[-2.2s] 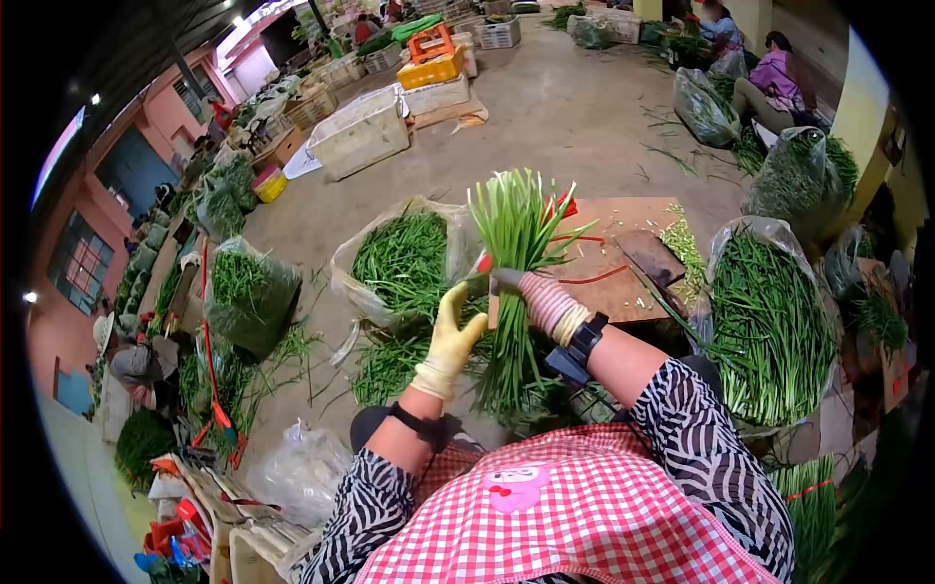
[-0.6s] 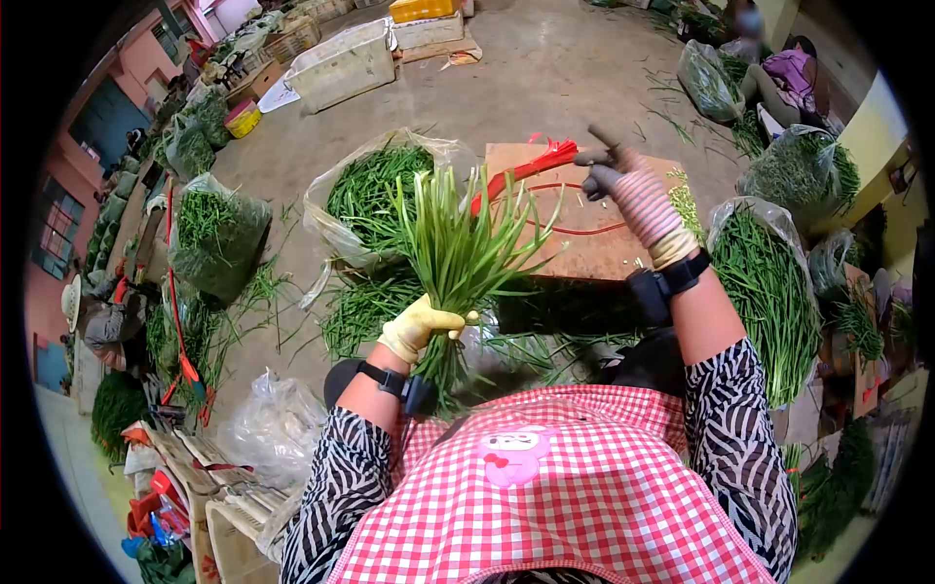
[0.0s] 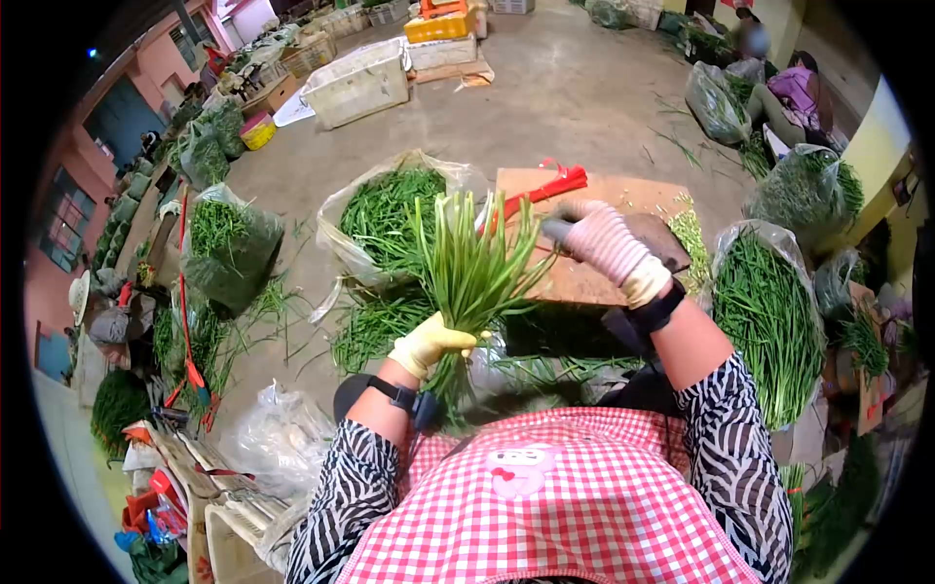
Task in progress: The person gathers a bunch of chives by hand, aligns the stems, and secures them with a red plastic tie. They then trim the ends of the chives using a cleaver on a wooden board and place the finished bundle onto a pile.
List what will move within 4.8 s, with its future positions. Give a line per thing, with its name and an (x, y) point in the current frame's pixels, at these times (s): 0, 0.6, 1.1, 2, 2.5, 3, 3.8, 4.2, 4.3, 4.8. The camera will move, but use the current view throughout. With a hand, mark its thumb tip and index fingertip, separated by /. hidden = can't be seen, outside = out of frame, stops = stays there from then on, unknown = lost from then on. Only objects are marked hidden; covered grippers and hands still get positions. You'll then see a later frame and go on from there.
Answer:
left hand: (477, 343)/(486, 329) (479, 350)/(491, 335) (474, 339)/(488, 318) (479, 333)/(490, 321) (489, 337)/(494, 331) (480, 337)/(488, 324) (484, 345)/(494, 337) (484, 347)/(498, 334) (485, 344)/(497, 331) (496, 335)/(500, 320)
right hand: (556, 225)/(557, 223) (547, 267)/(554, 268) (620, 197)/(608, 207) (509, 267)/(516, 274) (528, 242)/(536, 241) (658, 212)/(645, 209) (552, 231)/(532, 220) (549, 213)/(542, 206) (580, 172)/(576, 164) (495, 290)/(486, 287)

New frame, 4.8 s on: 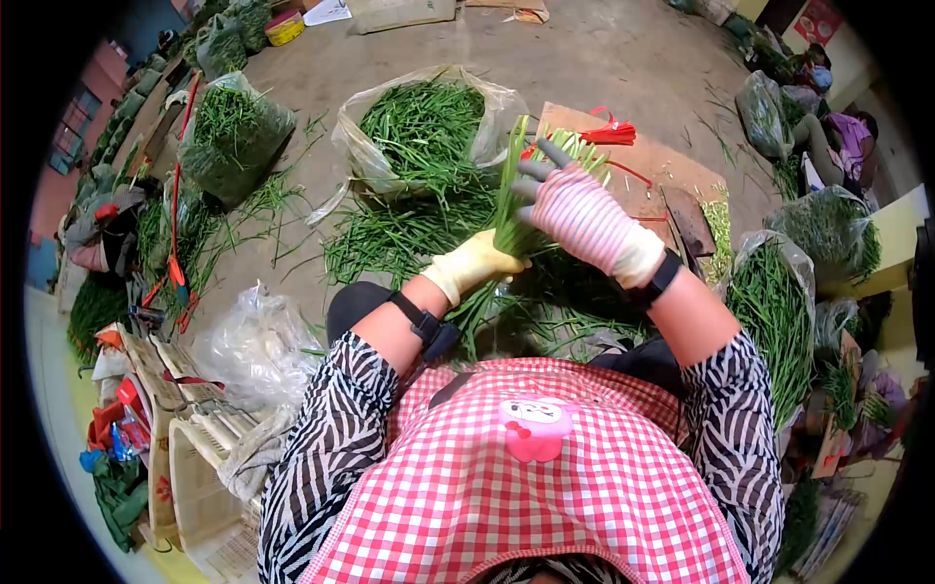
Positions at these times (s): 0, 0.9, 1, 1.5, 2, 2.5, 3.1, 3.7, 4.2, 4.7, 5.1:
bunch of green chives: (511, 234) (531, 244) (530, 242) (485, 188) (511, 187) (576, 218) (530, 227) (542, 267) (545, 268) (559, 279) (565, 278)
left hand: (526, 266)/(531, 251) (528, 285)/(539, 272) (524, 281)/(534, 270) (494, 214)/(502, 213) (525, 214)/(529, 214) (596, 264)/(594, 234) (515, 165)/(524, 146) (517, 181)/(525, 170) (517, 179)/(536, 173) (541, 191)/(568, 179) (552, 202)/(567, 177)
right hand: (544, 217)/(534, 211) (597, 144)/(581, 136) (658, 117)/(643, 103) (627, 270)/(619, 254) (583, 206)/(568, 141) (562, 189)/(570, 165) (528, 259)/(556, 195) (568, 231)/(564, 230) (600, 211)/(595, 199) (563, 212)/(570, 199) (563, 208)/(562, 194)

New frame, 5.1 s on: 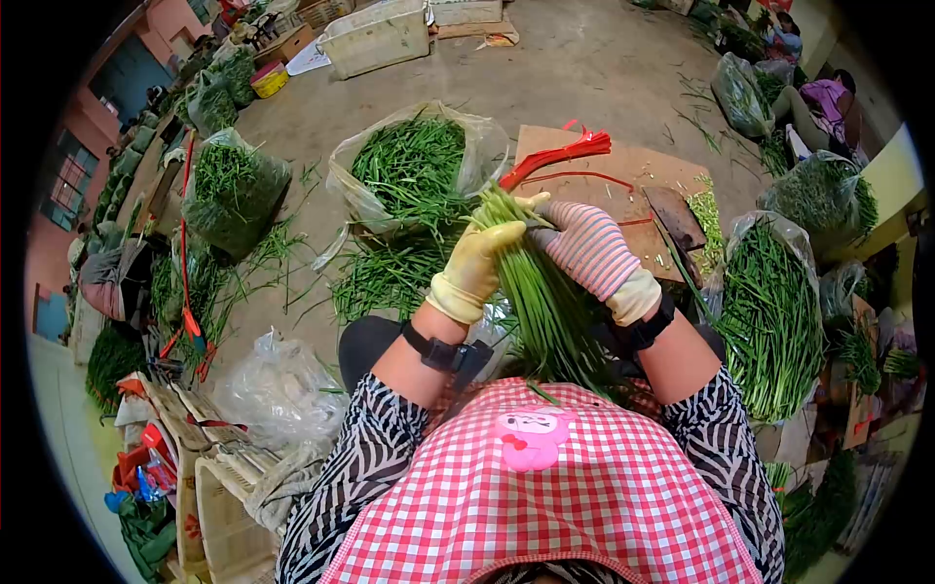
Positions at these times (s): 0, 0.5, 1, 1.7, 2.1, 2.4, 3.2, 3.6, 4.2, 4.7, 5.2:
bunch of green chives: (541, 292) (550, 297) (555, 304) (398, 243) (381, 226) (505, 239) (643, 264) (611, 266) (601, 267) stops
red plastic tie: (630, 223) (630, 223) (630, 223) (630, 223) (630, 223) (630, 223) (630, 223) (603, 194) (602, 214) stops
left hand: (517, 223)/(529, 198) (542, 218)/(554, 196) (576, 237)/(586, 221) (373, 181)/(375, 177) (305, 116)/(310, 112) (509, 115)/(515, 110) (584, 239)/(585, 204) (594, 238)/(588, 208) (582, 227)/(587, 206) (546, 225)/(560, 209) (570, 228)/(591, 210)
right hand: (529, 227)/(529, 214) (529, 203)/(524, 181) (508, 168)/(496, 160) (616, 182)/(596, 175) (603, 188)/(586, 177) (526, 188)/(517, 140) (648, 203)/(646, 212) (596, 206)/(606, 209) (594, 201)/(633, 198) (781, 266)/(775, 261) (776, 396)/(784, 397)

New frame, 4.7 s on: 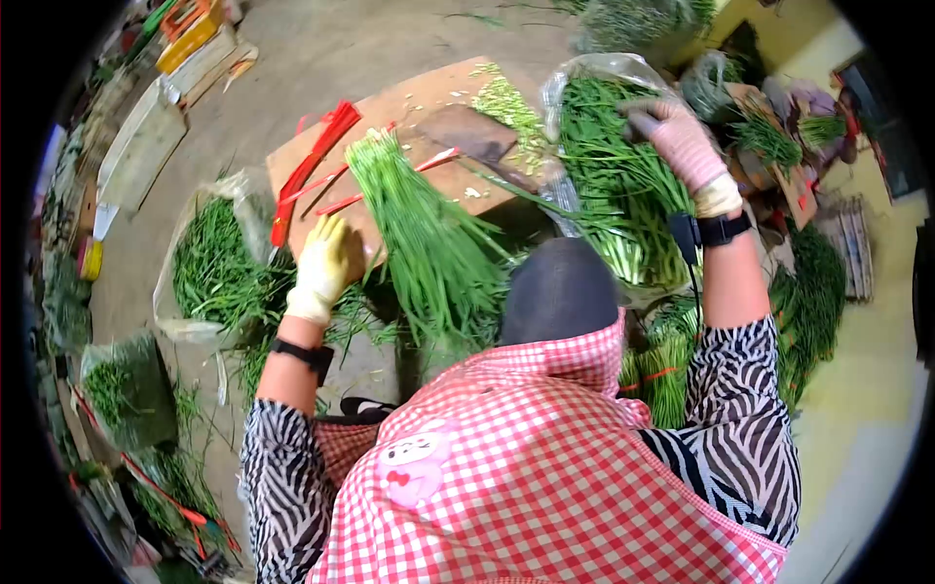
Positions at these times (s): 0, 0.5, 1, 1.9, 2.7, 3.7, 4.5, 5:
bunch of green chives: hidden hidden (675, 222) (709, 204) (718, 153) (366, 67) (232, 344) (391, 378)
left hand: (341, 245)/(343, 219) (357, 239)/(364, 204) (587, 197)/(612, 174) (711, 214)/(741, 187) (737, 133)/(740, 121) outside (173, 342)/(161, 284) (327, 347)/(360, 333)
right hand: (627, 118)/(617, 114) (703, 245)/(713, 238) (673, 262)/(682, 259) (746, 227)/(736, 209) (670, 255)/(670, 247) (613, 140)/(595, 63) (152, 321)/(165, 306) (354, 401)/(344, 355)

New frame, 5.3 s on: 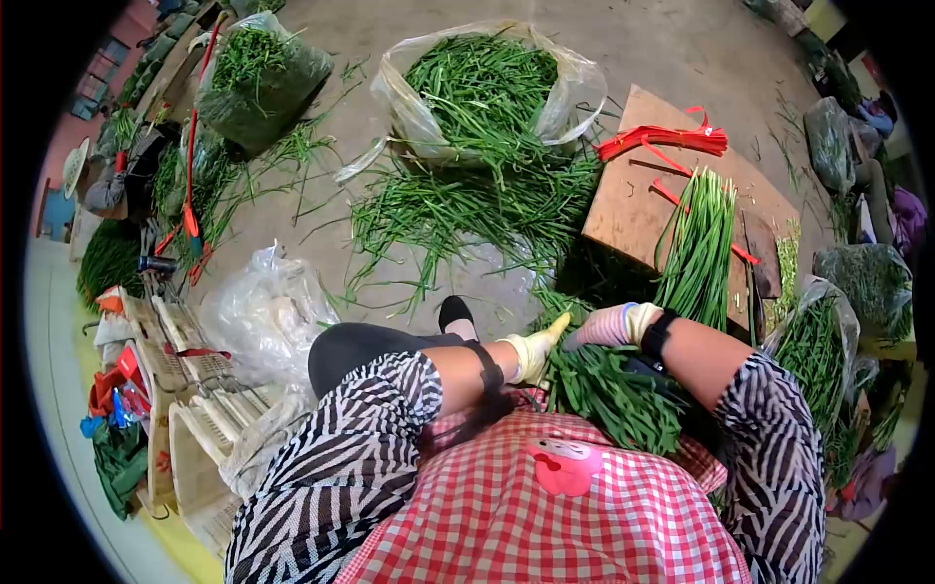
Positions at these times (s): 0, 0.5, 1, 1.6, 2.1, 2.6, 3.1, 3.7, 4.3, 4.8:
bunch of green chives: (602, 377) (560, 359) (526, 236) (606, 260) (561, 234) (550, 236) (547, 232) (539, 233) (557, 236) (560, 241)
left hand: (564, 309)/(578, 348) (544, 279)/(559, 314) (540, 226)/(560, 221) (592, 313)/(598, 305) (575, 305)/(590, 257) (543, 293)/(562, 269) (539, 295)/(553, 271) (535, 287)/(552, 259) (561, 291)/(572, 270) (556, 295)/(574, 272)
right hand: (559, 348)/(571, 355) (541, 315)/(548, 316) (533, 310)/(538, 272) (608, 216)/(617, 183) (678, 162)/(646, 142) (653, 186)/(643, 193) (687, 194)/(670, 177) (783, 162)/(767, 147) (639, 197)/(675, 160) (643, 178)/(667, 160)

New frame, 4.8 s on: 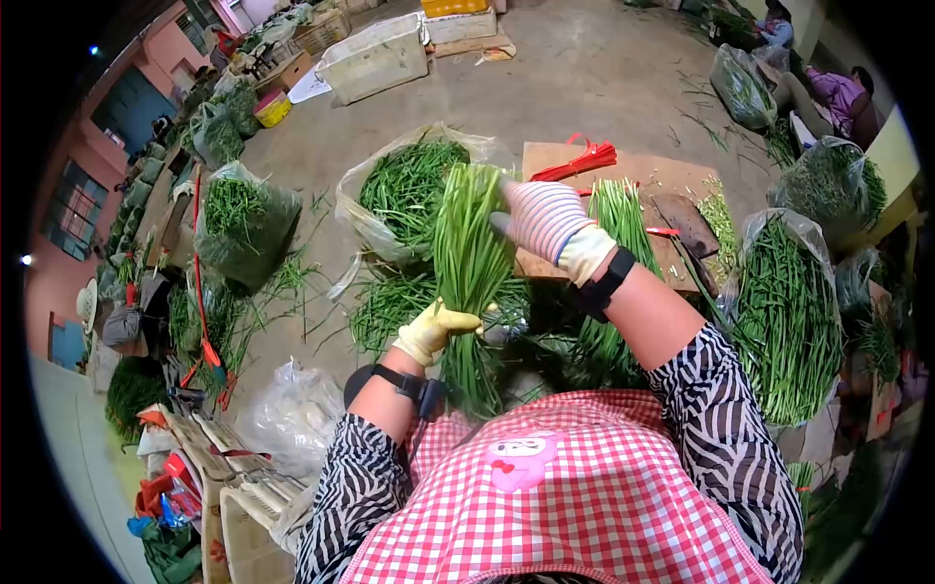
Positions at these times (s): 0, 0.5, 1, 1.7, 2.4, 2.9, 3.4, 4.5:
bunch of green chives: (470, 283) (464, 284) (462, 278) (467, 286) (472, 290) (470, 290) (457, 286) (440, 273)
left hand: (479, 320)/(492, 301) (474, 320)/(486, 301) (471, 309)/(482, 291) (480, 317)/(491, 295) (482, 324)/(494, 301) (478, 322)/(490, 302) (465, 317)/(477, 304) (446, 297)/(458, 276)
right hand: (498, 217)/(516, 196) (526, 199)/(530, 200) (517, 233)/(519, 202) (501, 201)/(504, 212) (520, 200)/(524, 210) (534, 194)/(540, 207) (662, 103)/(663, 125) (703, 102)/(700, 123)

